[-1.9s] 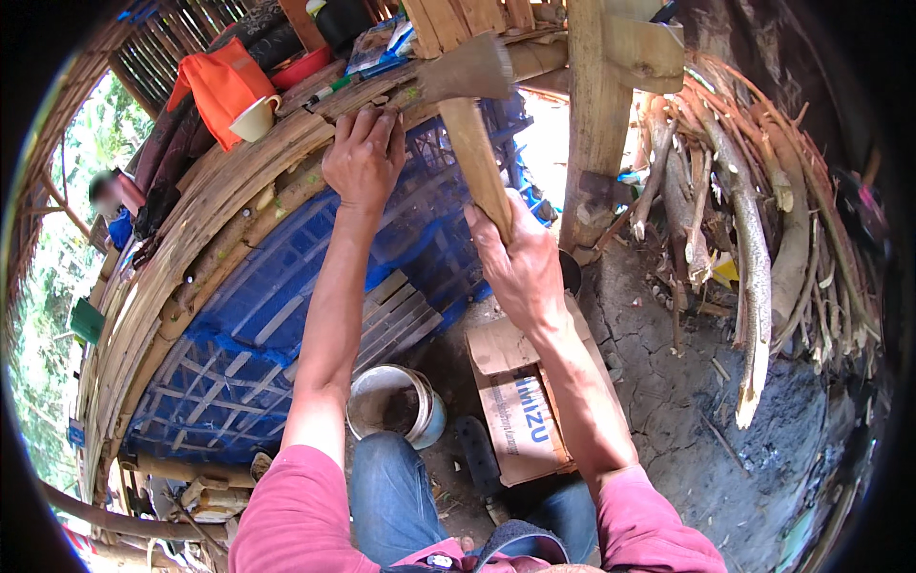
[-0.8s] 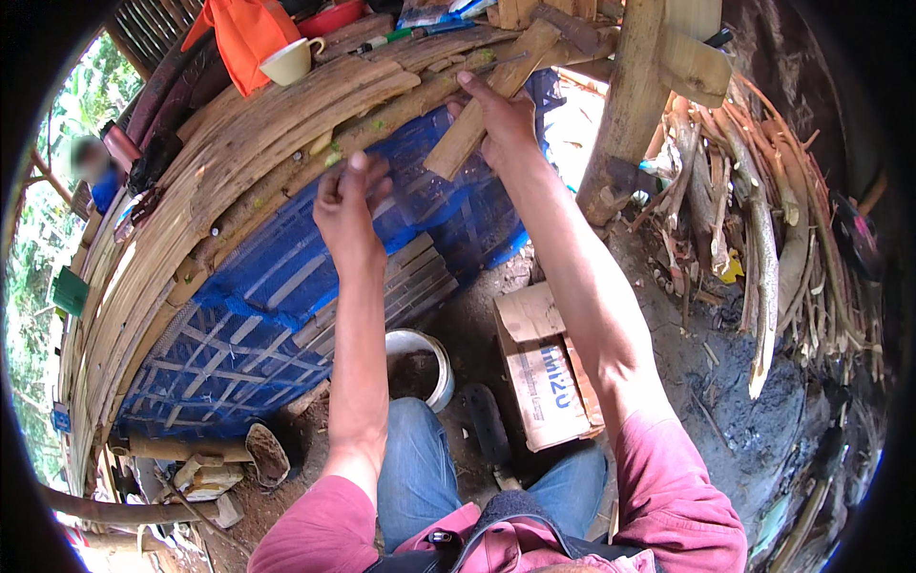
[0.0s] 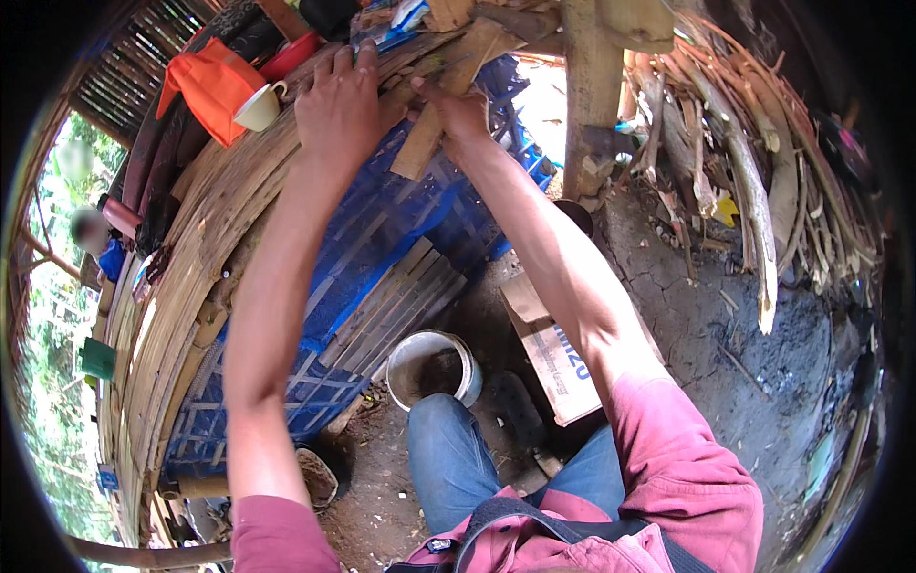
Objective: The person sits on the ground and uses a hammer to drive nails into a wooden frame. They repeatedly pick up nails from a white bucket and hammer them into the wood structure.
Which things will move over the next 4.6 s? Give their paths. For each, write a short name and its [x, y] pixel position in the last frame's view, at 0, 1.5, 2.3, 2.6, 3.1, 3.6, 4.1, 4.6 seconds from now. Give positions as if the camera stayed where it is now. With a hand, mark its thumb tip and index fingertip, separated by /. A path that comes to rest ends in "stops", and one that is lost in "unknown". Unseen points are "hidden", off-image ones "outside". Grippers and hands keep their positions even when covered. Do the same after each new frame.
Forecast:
hatchet with wooden handle: [448, 92] [523, 131] [498, 100] [498, 95] [487, 98] [494, 100] [483, 102] [565, 110]
left hand: [402, 99]/[364, 46] [403, 101]/[369, 70] stops
right hand: [415, 81]/[425, 80] [494, 196]/[556, 145] [488, 170]/[535, 103] [493, 167]/[544, 98] [485, 168]/[523, 98] [495, 155]/[548, 96] [484, 167]/[527, 105] [531, 166]/[588, 111]

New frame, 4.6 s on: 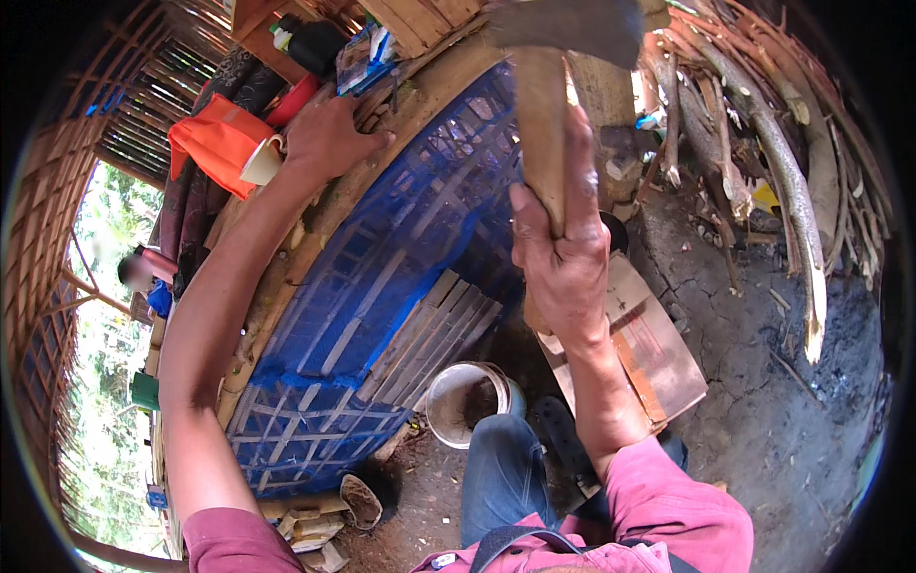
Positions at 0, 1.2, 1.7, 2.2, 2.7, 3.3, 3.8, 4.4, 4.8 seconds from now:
hatchet with wooden handle: [541, 122] [398, 179] [401, 179] [520, 153] [636, 121] [545, 154] [475, 158] [591, 160] [468, 160]
left hand: [389, 138]/[352, 115] [393, 135]/[361, 112] [378, 159]/[353, 131] [371, 162]/[344, 136] [374, 160]/[346, 135] [375, 160]/[349, 134] [371, 166]/[346, 125] stops
right hand: [515, 195]/[567, 118] [350, 199]/[383, 164] [343, 191]/[376, 164] [465, 210]/[478, 195] [534, 164]/[525, 161] [486, 205]/[497, 201] [467, 193]/[478, 190] [491, 188]/[498, 186] [478, 203]/[486, 198]

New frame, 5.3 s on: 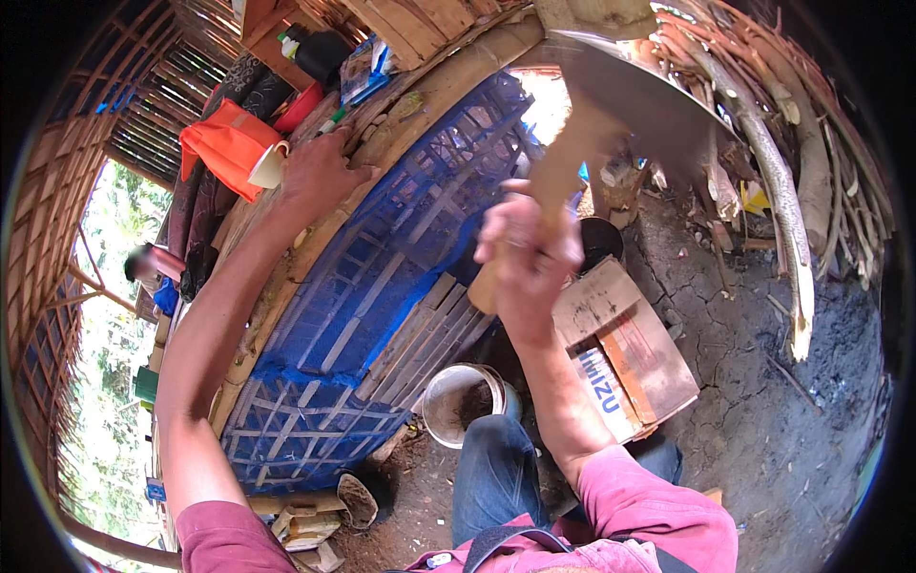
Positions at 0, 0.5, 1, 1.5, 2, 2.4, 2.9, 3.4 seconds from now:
hatchet with wooden handle: [567, 160] [490, 146] [450, 151] [443, 152] [480, 148] [440, 168] [446, 162] [449, 158]
right hand: [512, 197]/[506, 194] [478, 187]/[477, 194] [449, 193]/[460, 192] [444, 187]/[450, 187] [464, 186]/[459, 187] [438, 193]/[446, 197] [446, 180]/[452, 185] [441, 182]/[445, 184]

